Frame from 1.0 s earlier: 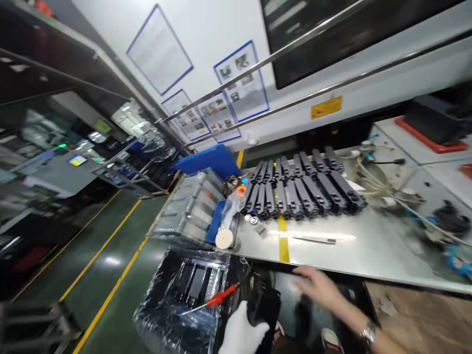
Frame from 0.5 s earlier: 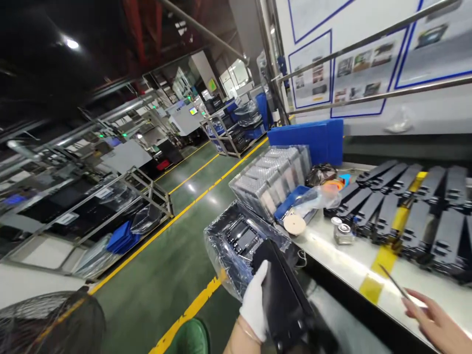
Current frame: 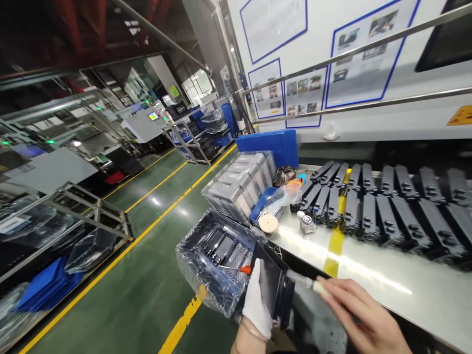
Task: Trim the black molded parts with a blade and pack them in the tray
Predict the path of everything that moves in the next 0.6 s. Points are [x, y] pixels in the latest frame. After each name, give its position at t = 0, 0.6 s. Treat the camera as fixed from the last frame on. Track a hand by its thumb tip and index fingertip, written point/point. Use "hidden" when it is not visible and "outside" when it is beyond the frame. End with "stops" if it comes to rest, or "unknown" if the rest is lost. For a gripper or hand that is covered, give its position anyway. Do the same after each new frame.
slim metal trimming blade: [311, 284] [318, 334]
right hand: [331, 293]/[318, 281] [323, 345]/outside

